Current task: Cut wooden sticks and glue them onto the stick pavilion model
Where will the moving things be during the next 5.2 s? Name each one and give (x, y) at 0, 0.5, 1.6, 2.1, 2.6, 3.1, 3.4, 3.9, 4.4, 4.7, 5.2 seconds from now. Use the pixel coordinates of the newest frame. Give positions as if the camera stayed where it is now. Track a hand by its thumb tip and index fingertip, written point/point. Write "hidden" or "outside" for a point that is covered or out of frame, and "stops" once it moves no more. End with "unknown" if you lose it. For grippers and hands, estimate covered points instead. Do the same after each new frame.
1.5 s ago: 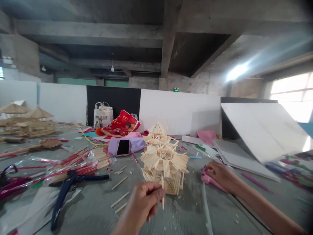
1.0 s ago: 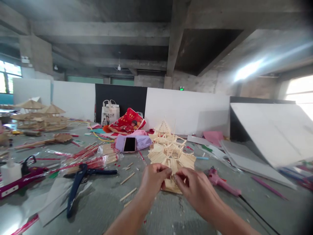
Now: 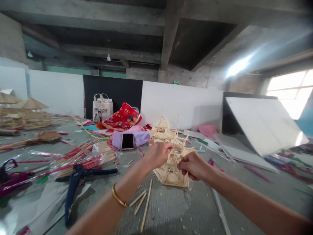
left hand: (169, 150)/(174, 151) (170, 152)/(175, 152) (170, 152)/(176, 152) (170, 152)/(176, 150) (179, 165)/(175, 168) (178, 172)/(182, 156) (180, 170)/(184, 154) (179, 168)/(181, 153) (180, 167)/(180, 159) stops
right hand: (179, 166)/(182, 173) (179, 165)/(182, 169) (176, 162)/(180, 167) (184, 172)/(182, 167) (189, 176)/(185, 164) (191, 173)/(183, 154) (190, 171)/(181, 154) (187, 169)/(179, 157) (186, 168)/(179, 159) stops

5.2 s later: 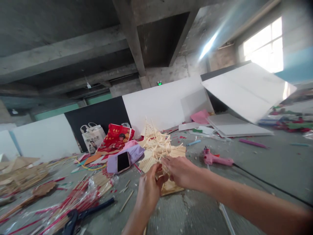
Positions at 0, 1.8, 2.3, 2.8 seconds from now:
short wooden stick: (135, 225) (135, 225) (127, 200) (122, 210)
left hand: (163, 176)/(165, 166) (135, 214)/(137, 215) (129, 208)/(128, 214) (120, 211)/(122, 211)

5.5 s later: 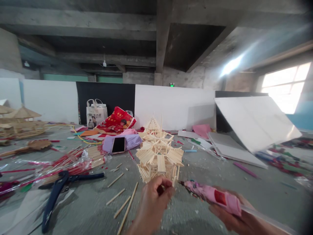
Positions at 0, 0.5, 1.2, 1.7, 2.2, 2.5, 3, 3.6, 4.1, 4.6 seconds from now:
pink hot glue gun: hidden (206, 173) (211, 178) stops
short wooden stick: (166, 188) (155, 175) (156, 177) (155, 161) (157, 164) (157, 161) (150, 162) stops
left hand: (174, 188)/(172, 190) (157, 174)/(154, 177) (158, 168)/(151, 173) (151, 161)/(150, 159) (154, 160)/(154, 158) (155, 161)/(155, 160) (149, 151)/(149, 149) (141, 177)/(141, 180) (135, 174)/(137, 175) (153, 186)/(154, 193)

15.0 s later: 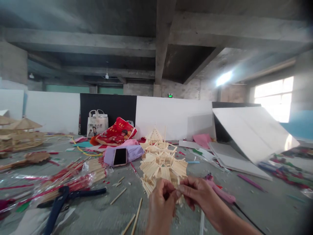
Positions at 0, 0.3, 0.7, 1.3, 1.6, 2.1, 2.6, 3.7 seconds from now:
short wooden stick: (177, 189) (173, 172) (171, 173) (167, 172) (168, 173) (168, 173) hidden (170, 175)
left hand: (179, 187)/(173, 192) (162, 168)/(159, 169) (155, 160)/(152, 159) (148, 163)/(147, 162) (149, 164)/(147, 163) (148, 164)/(147, 163) (150, 166)/(148, 165) (151, 168)/(150, 166)
right hand: (179, 184)/(179, 192) (178, 173)/(178, 179) (177, 174)/(179, 179) (175, 174)/(174, 180) (174, 174)/(173, 180) (175, 172)/(176, 179) unknown

